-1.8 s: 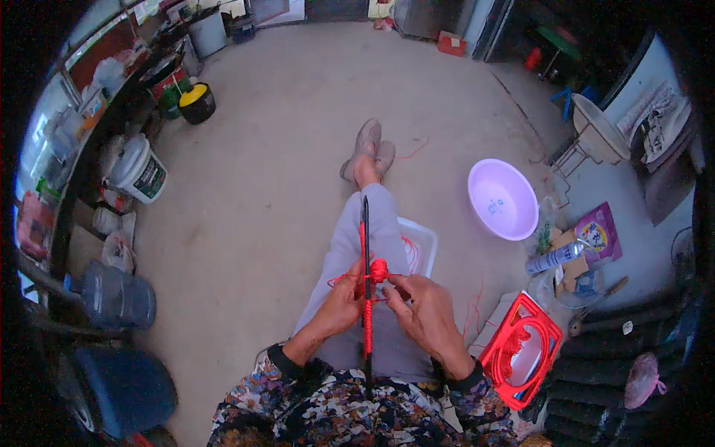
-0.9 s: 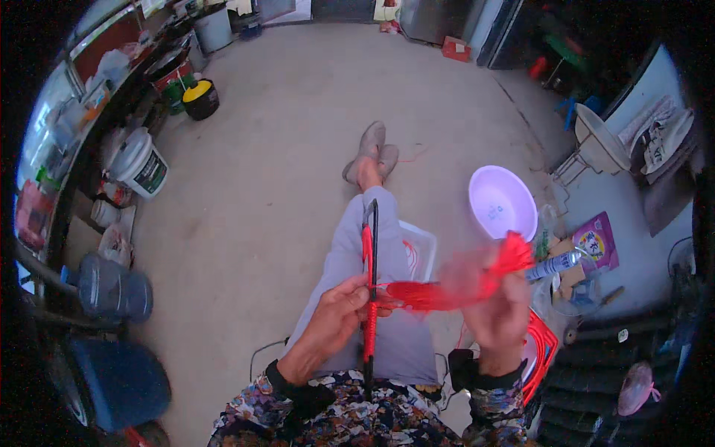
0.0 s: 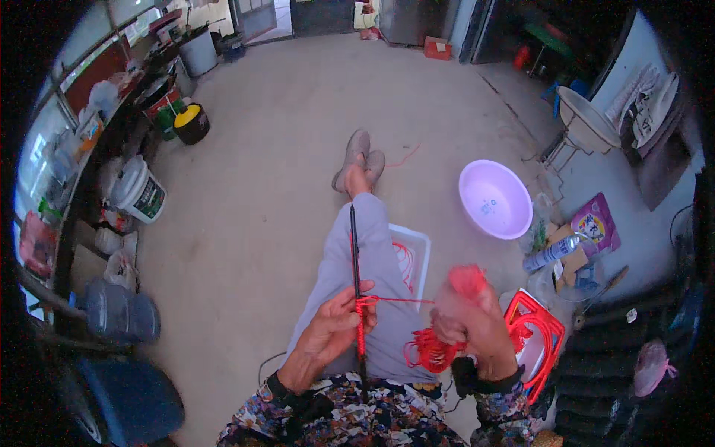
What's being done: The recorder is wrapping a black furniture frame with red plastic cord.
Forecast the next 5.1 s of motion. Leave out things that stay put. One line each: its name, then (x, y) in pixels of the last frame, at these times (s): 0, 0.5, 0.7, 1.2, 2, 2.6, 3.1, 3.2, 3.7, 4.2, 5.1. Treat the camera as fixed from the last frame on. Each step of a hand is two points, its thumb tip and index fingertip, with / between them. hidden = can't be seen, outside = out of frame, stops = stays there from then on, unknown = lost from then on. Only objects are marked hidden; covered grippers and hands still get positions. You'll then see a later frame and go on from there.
black frame partly wrapped in red cord: (359, 302) (360, 295) (360, 295) (355, 292) (354, 298) (348, 296) (339, 298) (345, 296) (345, 298) (352, 293) (345, 293)
bundle of red plastic cord: (450, 318) (416, 331) (406, 344) (297, 359) (439, 310) (382, 319) (515, 256) (508, 260) (361, 296) (364, 324) (309, 291)
left hand: (357, 317)/(371, 286) (360, 315)/(369, 297) (359, 314)/(367, 298) (349, 315)/(361, 292) (312, 288)/(331, 298) (302, 286)/(317, 295) (286, 286)/(303, 299) (289, 287)/(306, 298) (288, 295)/(297, 304) (336, 268)/(340, 284) (292, 289)/(292, 297)
right hand: (445, 298)/(448, 303) (416, 312)/(416, 322) (403, 324)/(399, 335) (277, 381)/(279, 383) (405, 318)/(407, 282) (378, 325)/(379, 321) (543, 239)/(528, 251) (491, 259)/(483, 266) (362, 300)/(355, 290) (370, 332)/(362, 318) (356, 302)/(354, 281)

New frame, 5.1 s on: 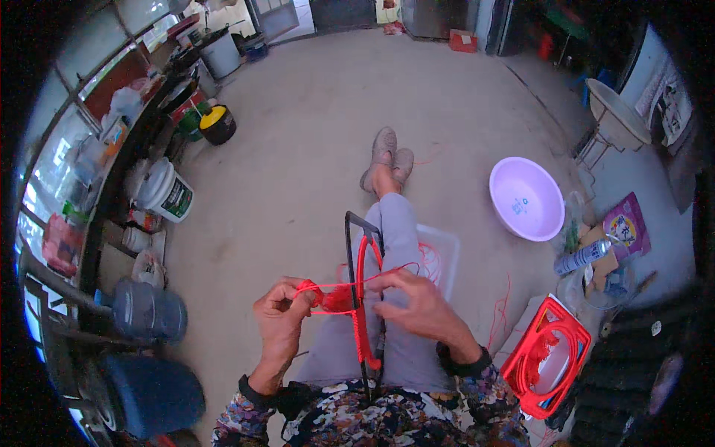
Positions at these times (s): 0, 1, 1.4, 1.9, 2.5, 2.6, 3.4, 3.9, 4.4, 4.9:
black frame partly wrapped in red cord: (363, 299) (365, 302) (371, 301) (399, 293) (396, 291) (397, 292) (388, 290) (389, 291) (391, 297) (391, 299)
bundle of red plastic cord: (326, 297) (529, 334) (405, 322) (472, 331) (471, 324) (468, 322) (467, 316) (469, 320) (463, 326) (459, 327)
left hand: (309, 295)/(308, 303) (337, 308)/(350, 308) (359, 305)/(371, 298) (399, 302)/(418, 302) (407, 294)/(424, 297) (407, 297)/(423, 298) (405, 302)/(424, 306) (408, 301)/(425, 309) (399, 301)/(421, 304) (411, 307)/(423, 311)
right hand: (374, 310)/(373, 287) (530, 295)/(533, 291) (392, 328)/(391, 314) (461, 323)/(464, 319) (473, 309)/(477, 300) (469, 309)/(473, 300) (475, 296)/(477, 292) (461, 306)/(473, 303) (464, 302)/(465, 305) (459, 303)/(460, 308)

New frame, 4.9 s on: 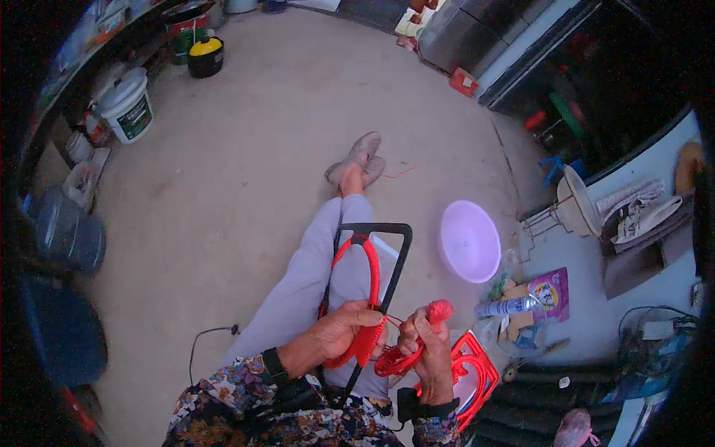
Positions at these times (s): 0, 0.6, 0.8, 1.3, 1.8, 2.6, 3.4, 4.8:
black frame partly wrapped in red cord: (362, 302) (362, 305) (356, 303) (378, 268) (378, 268) (335, 299) (345, 299) (349, 300)
bundle of red plastic cord: (417, 341) (431, 338) (436, 313) (383, 295) (306, 370) (350, 289) (456, 302) (391, 336)
left hand: (376, 313)/(384, 319) (358, 307)/(371, 314) (349, 308)/(360, 308) (403, 321)/(405, 301) (303, 374)/(315, 360) (339, 309)/(336, 279) (340, 296)/(349, 291) (342, 302)/(352, 298)
right hand: (422, 319)/(419, 324) (431, 320)/(424, 318) (421, 311)/(420, 298) (373, 321)/(415, 250) (451, 335)/(437, 317) (345, 301)/(341, 295) (479, 319)/(480, 289) (386, 321)/(386, 331)

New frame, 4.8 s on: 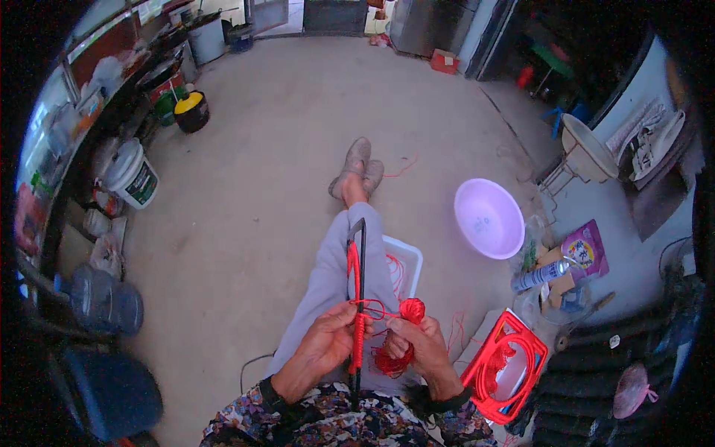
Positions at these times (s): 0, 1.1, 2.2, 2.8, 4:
black frame partly wrapped in red cord: (357, 306) (365, 297) (350, 306) (341, 303) (355, 306)
bundle of red plastic cord: (403, 333) (341, 351) (386, 353) (327, 295) (493, 314)
left hand: (351, 309)/(362, 303) (367, 324)/(374, 297) (317, 293)/(326, 297) (324, 300)/(323, 304) (327, 303)/(324, 304)
right hand: (395, 320)/(398, 329) (326, 376)/(327, 355) (389, 353)/(389, 334) (329, 312)/(329, 294) (530, 270)/(513, 279)

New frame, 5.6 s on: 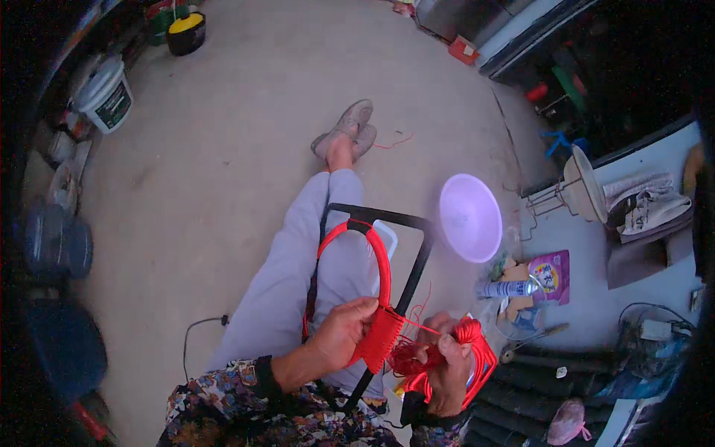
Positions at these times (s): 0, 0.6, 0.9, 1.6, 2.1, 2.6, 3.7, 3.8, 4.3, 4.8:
bundle of red plastic cord: (439, 345) (434, 348) (437, 345) (430, 339) (435, 332) (429, 336) (439, 329) (442, 328) (446, 328) (432, 331)
left hand: (371, 302)/(385, 309) (372, 307)/(385, 310) (371, 312)/(386, 308) (367, 310)/(386, 304) (369, 306)/(384, 302) (366, 302)/(381, 304) (368, 303)/(384, 307) (370, 306)/(387, 309) (383, 327)/(397, 320) (365, 303)/(381, 312)
right hand: (444, 339)/(443, 335) (439, 339)/(436, 342) (448, 336)/(443, 333) (441, 326)/(433, 332) (433, 323)/(431, 331) (432, 324)/(432, 328) (438, 315)/(437, 326) (437, 314)/(437, 323) (420, 326)/(425, 329) (436, 310)/(437, 320)

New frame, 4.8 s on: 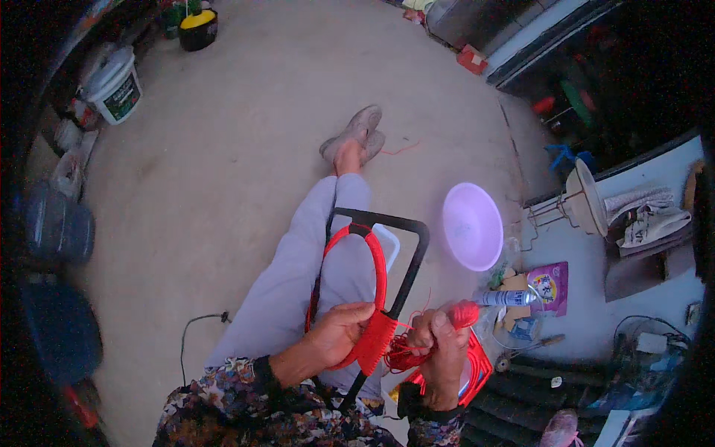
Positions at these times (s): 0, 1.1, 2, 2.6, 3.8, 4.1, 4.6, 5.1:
black frame partly wrapped in red cord: (363, 295) (360, 294) (359, 308) (309, 299) (297, 292) (305, 290) (313, 297) (312, 309)
bundle of red plastic cord: (433, 335) (432, 334) (424, 328) (428, 338) (337, 296) (342, 298) (285, 289) (290, 292)
left hand: (369, 305)/(384, 315) (367, 303)/(380, 307) (370, 320)/(372, 293) (268, 279)/(274, 287) (261, 284)/(266, 285) (274, 286)/(278, 288) (262, 280)/(264, 285) (261, 283)/(265, 289)
right hand: (439, 314)/(438, 324) (440, 312)/(441, 322) (399, 339)/(409, 317) (400, 351)/(398, 334) (279, 297)/(277, 280) (279, 301)/(274, 277) (323, 301)/(324, 280) (299, 305)/(302, 285)

